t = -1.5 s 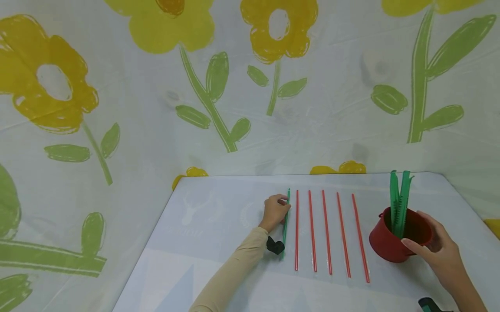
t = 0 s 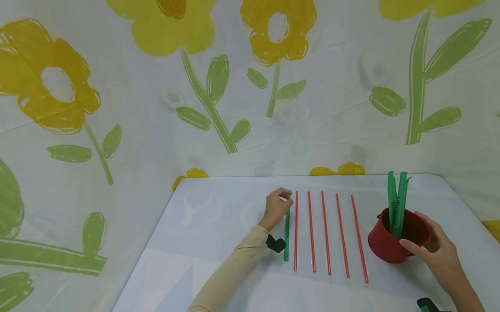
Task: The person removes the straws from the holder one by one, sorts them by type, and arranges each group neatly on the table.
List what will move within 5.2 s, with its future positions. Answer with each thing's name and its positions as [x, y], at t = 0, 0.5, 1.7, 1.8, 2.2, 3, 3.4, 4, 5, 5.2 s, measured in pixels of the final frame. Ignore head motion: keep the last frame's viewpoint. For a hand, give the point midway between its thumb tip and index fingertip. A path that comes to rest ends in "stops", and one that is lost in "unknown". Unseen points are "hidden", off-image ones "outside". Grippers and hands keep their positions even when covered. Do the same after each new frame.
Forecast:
green wrapped straw: hidden hidden hidden hidden hidden [392, 208] [393, 209] [393, 210] [379, 193] [372, 188]
left hand: [291, 197] [309, 192] [353, 185] [356, 185] [368, 185] [387, 188] [391, 192] [393, 194] [373, 169] [365, 164]

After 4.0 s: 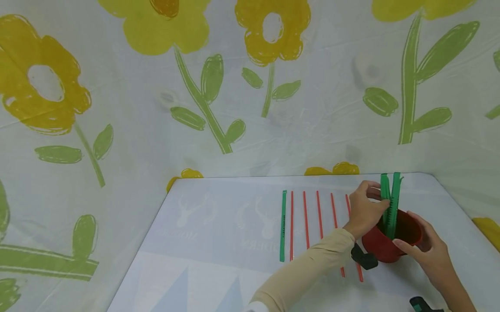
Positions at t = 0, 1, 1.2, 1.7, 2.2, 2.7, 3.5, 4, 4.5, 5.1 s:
green wrapped straw: [386, 209] [373, 193] [366, 187] [346, 189] [316, 201] [294, 207] [275, 213] [270, 221] stops
left hand: [386, 193] [366, 169] [359, 164] [338, 162] [310, 173] [289, 178] [272, 183] [268, 193] [269, 198] [272, 202]

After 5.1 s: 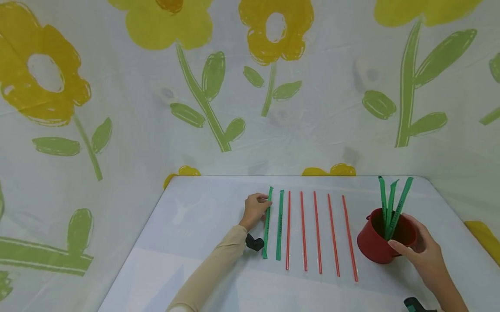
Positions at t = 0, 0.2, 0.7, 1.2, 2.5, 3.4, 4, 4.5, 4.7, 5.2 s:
left hand: [269, 201] [269, 202] [268, 203] [271, 199] [313, 191] [354, 187] [374, 185] [385, 187] [387, 191] [383, 182]

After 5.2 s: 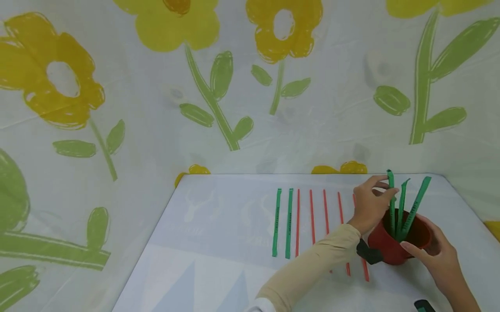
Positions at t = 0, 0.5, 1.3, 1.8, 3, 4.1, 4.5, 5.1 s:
green wrapped straw: [392, 204] [385, 197] [378, 189] [359, 193] [317, 208] [288, 215] [277, 217] [269, 219]
left hand: [395, 182] [385, 172] [370, 157] [349, 157] [310, 172] [281, 181] [272, 184] [267, 189]

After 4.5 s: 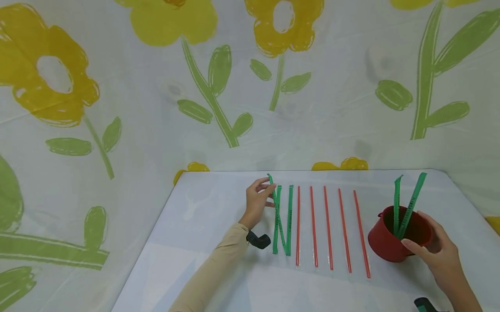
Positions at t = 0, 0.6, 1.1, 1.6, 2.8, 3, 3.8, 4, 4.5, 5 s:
green wrapped straw: [278, 216] [269, 217] [264, 217] [265, 219] [261, 225] stops
left hand: [272, 182] [267, 187] [267, 190] [267, 193] [300, 181] [308, 176] [357, 179] [367, 182] [384, 185] [398, 192]

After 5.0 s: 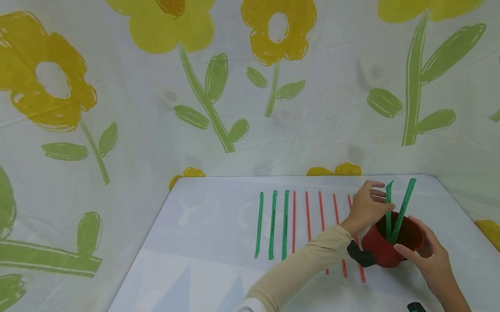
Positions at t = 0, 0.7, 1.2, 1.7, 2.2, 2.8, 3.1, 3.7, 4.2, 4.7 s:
green wrapped straw: [388, 211] [386, 212] [387, 210] [381, 205] [374, 198] [367, 195] [365, 188] [359, 179] [340, 178] [319, 183]
left hand: [389, 196] [391, 200] [389, 195] [380, 188] [369, 179] [360, 175] [357, 170] [350, 161] [332, 159] [312, 163]

